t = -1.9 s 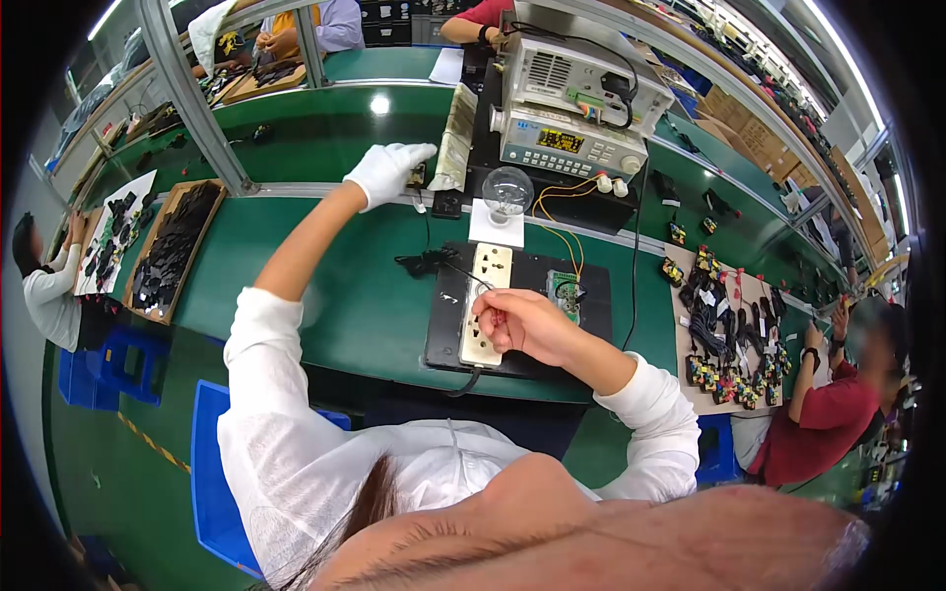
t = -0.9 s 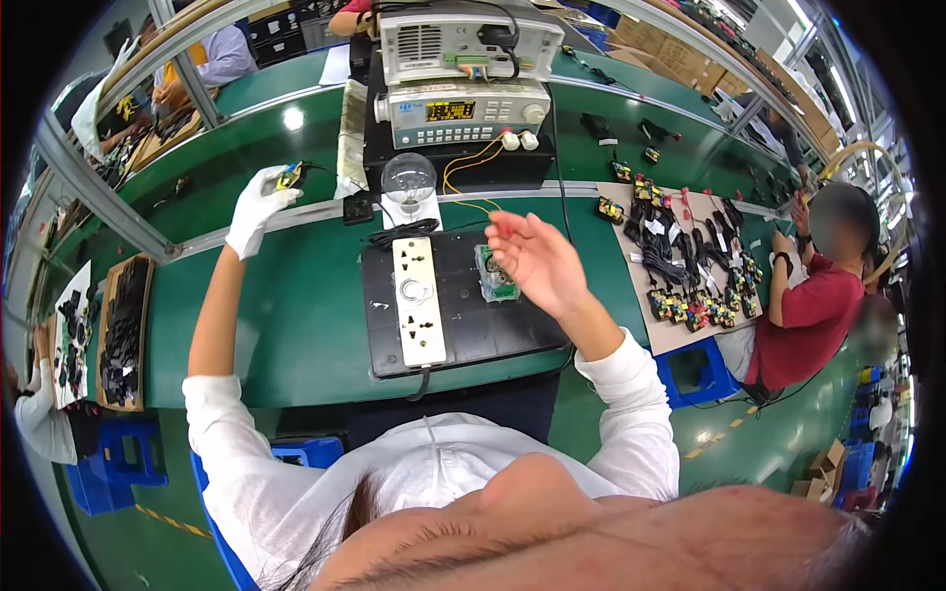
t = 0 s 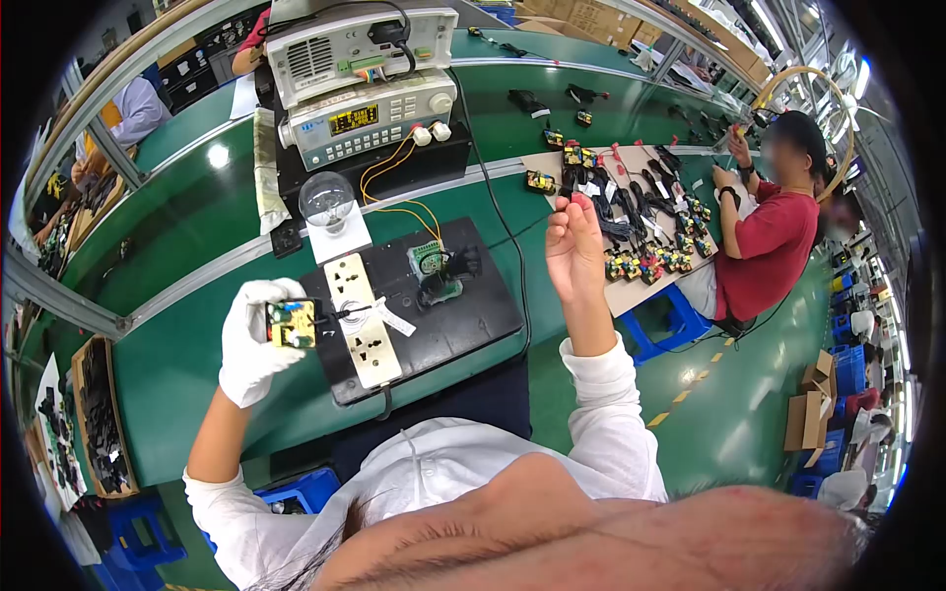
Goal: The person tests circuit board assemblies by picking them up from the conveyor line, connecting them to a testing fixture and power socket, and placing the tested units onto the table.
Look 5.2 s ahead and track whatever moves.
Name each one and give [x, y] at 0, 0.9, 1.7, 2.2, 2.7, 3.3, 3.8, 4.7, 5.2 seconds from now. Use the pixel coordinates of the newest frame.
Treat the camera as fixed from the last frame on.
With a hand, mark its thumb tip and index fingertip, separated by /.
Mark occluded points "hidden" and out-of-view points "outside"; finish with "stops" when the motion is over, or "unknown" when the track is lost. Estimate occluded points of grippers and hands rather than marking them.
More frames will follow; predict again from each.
open power adapter circuit board with black cable: [291, 324] [335, 330] [342, 325] [343, 325] [353, 292] [357, 305] stops
left hand: [307, 361]/[277, 289] [340, 363]/[317, 306] [346, 352]/[325, 300] [346, 351]/[326, 302] [365, 319]/[336, 275] [361, 328]/[331, 297] [364, 332]/[336, 297] stops
right hand: [577, 209]/[574, 194] [569, 192]/[573, 177] [556, 209]/[551, 195] [567, 219]/[564, 205] [651, 273]/[650, 262] [477, 275]/[486, 257] [436, 285]/[444, 271] [425, 287]/[436, 270] [428, 288]/[431, 264]

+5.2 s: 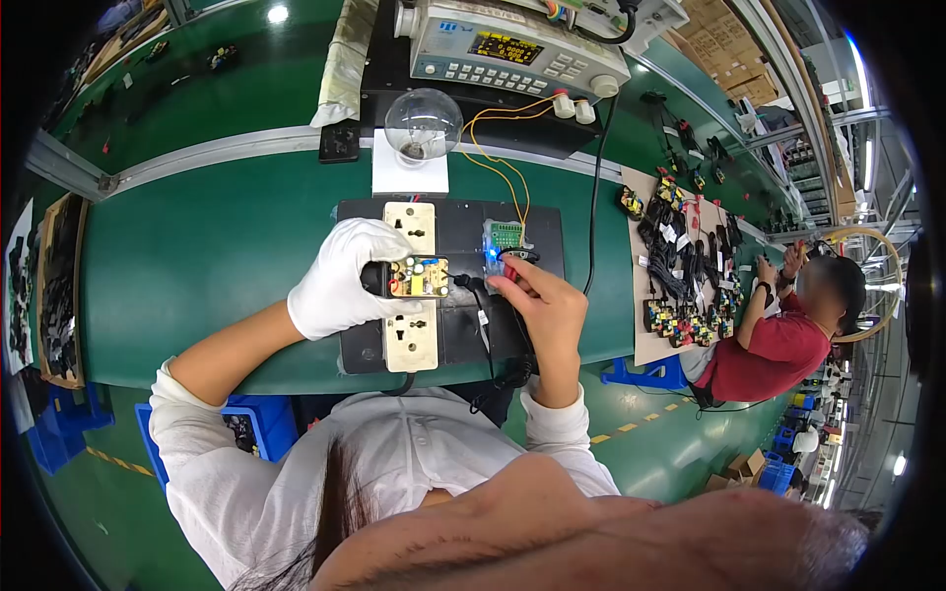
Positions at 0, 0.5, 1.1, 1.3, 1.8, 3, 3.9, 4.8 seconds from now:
open power adapter circuit board with black cable: [417, 276] [417, 277] [416, 289] [420, 299] [554, 383] [701, 128] [678, 179] [678, 179]
open power adapter circuit board with black cable: [222, 58] [222, 58] [222, 58] [222, 58] [222, 58] [276, 46] [281, 34] outside
left hand: [413, 310]/[400, 253] [409, 312]/[400, 254] [407, 312]/[399, 258] [409, 304]/[404, 260] [513, 375]/[520, 338] [281, 67]/[274, 39] [280, 38]/[269, 41] [339, 407]/[316, 4]
right hand: [498, 280]/[513, 256] [497, 280]/[512, 257] [544, 282]/[541, 261] [567, 273]/[576, 246] [523, 379]/[514, 322] [670, 123]/[677, 123] [602, 151]/[604, 156] [529, 364]/[396, 360]

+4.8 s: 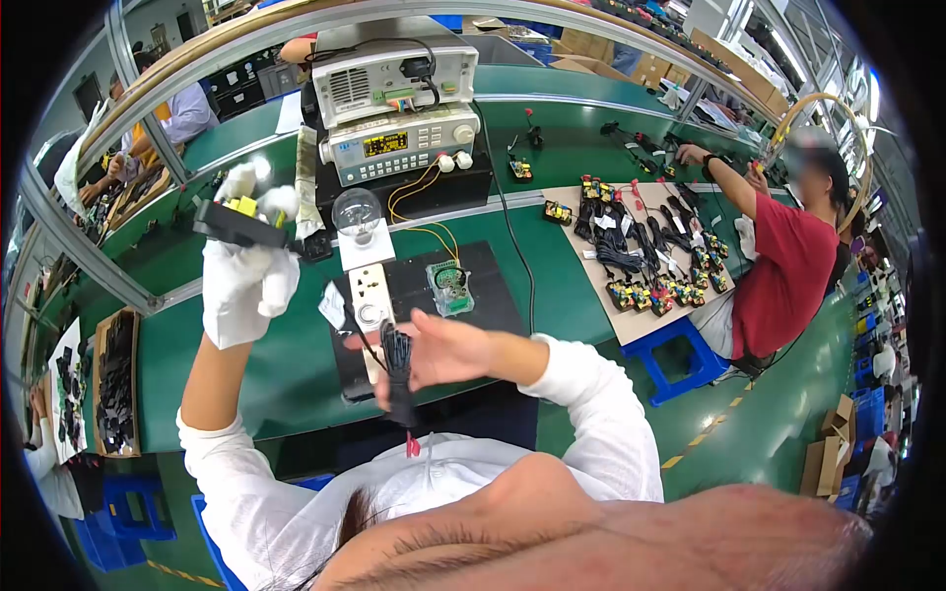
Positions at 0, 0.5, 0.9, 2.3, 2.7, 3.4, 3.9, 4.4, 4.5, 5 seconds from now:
open power adapter circuit board with black cable: [244, 222] [277, 270] [315, 289] [356, 297] [361, 301] [350, 294] [337, 293] [350, 298] stops
left hand: [260, 250]/[250, 164] [265, 295]/[261, 273] [323, 324]/[301, 294] [382, 324]/[367, 279] [390, 332]/[377, 290] [381, 333]/[371, 292] [377, 333]/[366, 292] stops
right hand: [414, 304]/[351, 344] [536, 277]/[518, 268] [588, 260]/[552, 239] [574, 273]/[576, 258] [584, 263]/[574, 247] [497, 276]/[493, 264] [455, 300]/[450, 292] [446, 293]/[449, 282] stops

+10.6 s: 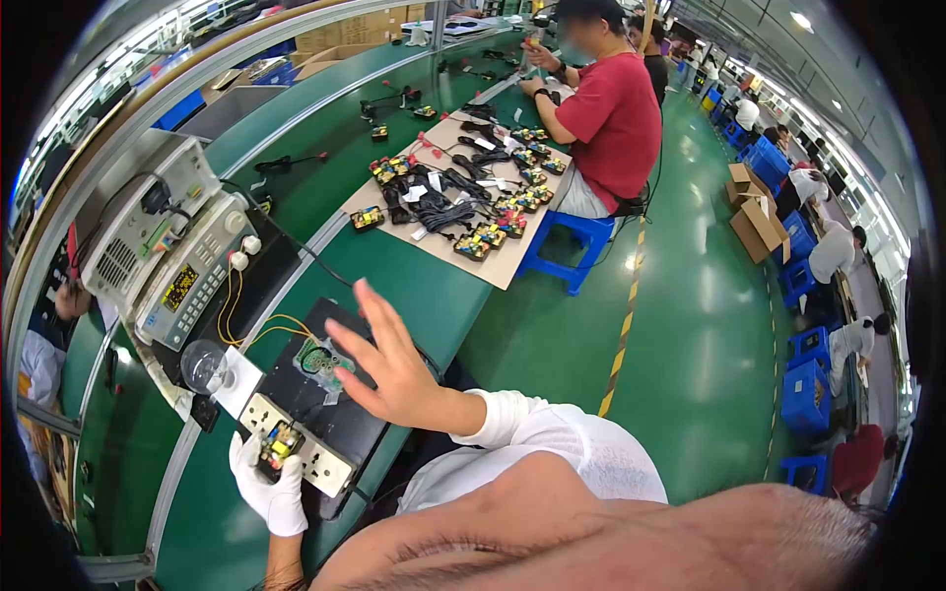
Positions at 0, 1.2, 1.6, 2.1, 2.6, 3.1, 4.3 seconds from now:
open power adapter circuit board with black cable: [279, 446] [466, 235] [264, 89] hidden hidden hidden hidden
left hand: [294, 455]/[253, 436] [339, 456]/[316, 424] [331, 456]/[328, 442] [334, 460]/[330, 446] [336, 461]/[330, 447] [339, 459]/[334, 447] [326, 464]/[316, 458]
right hand: [341, 369]/[333, 326] [530, 259]/[442, 201] [262, 110]/[284, 69] [292, 225]/[287, 218] [290, 207]/[286, 204] [311, 252]/[302, 236] [332, 241]/[328, 242]

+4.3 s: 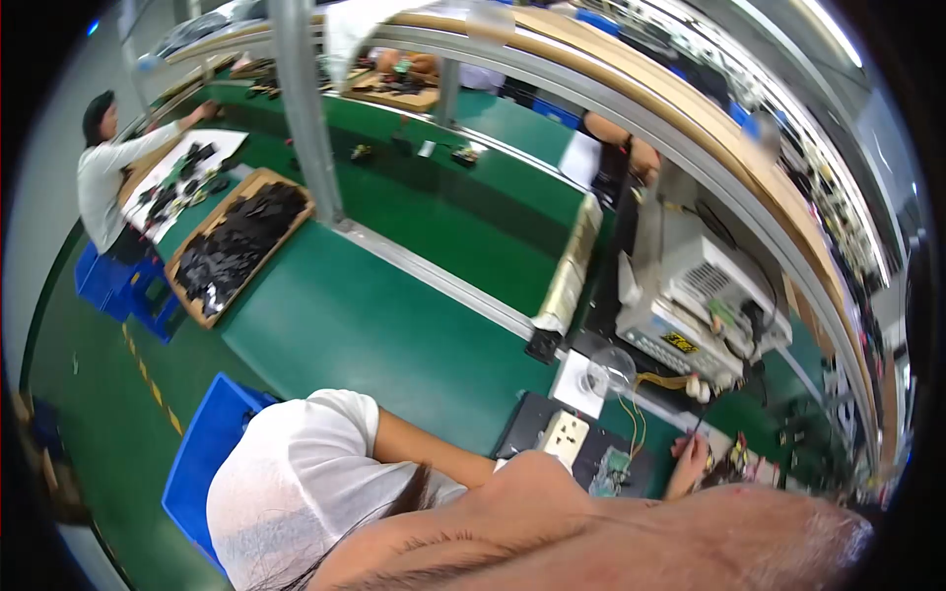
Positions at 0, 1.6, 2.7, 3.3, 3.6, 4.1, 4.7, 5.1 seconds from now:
open power adapter circuit board with black cable: [361, 152] [361, 152] [361, 152] [361, 152] [361, 152] [361, 152] [432, 171] [437, 194]
left hand: [554, 520]/[558, 511] [449, 499]/[484, 496] [430, 499]/[460, 489] [451, 538]/[465, 503] [531, 534]/[536, 512] [447, 217]/[421, 183] [446, 182]/[432, 161] [446, 198]/[430, 175]
right hand: [691, 438]/[689, 431] [670, 451]/[672, 444] [664, 442]/[660, 436] [681, 439]/[676, 433] [702, 486]/[699, 476] [667, 530]/[668, 521] [649, 525]/[650, 520] [652, 527]/[653, 521]

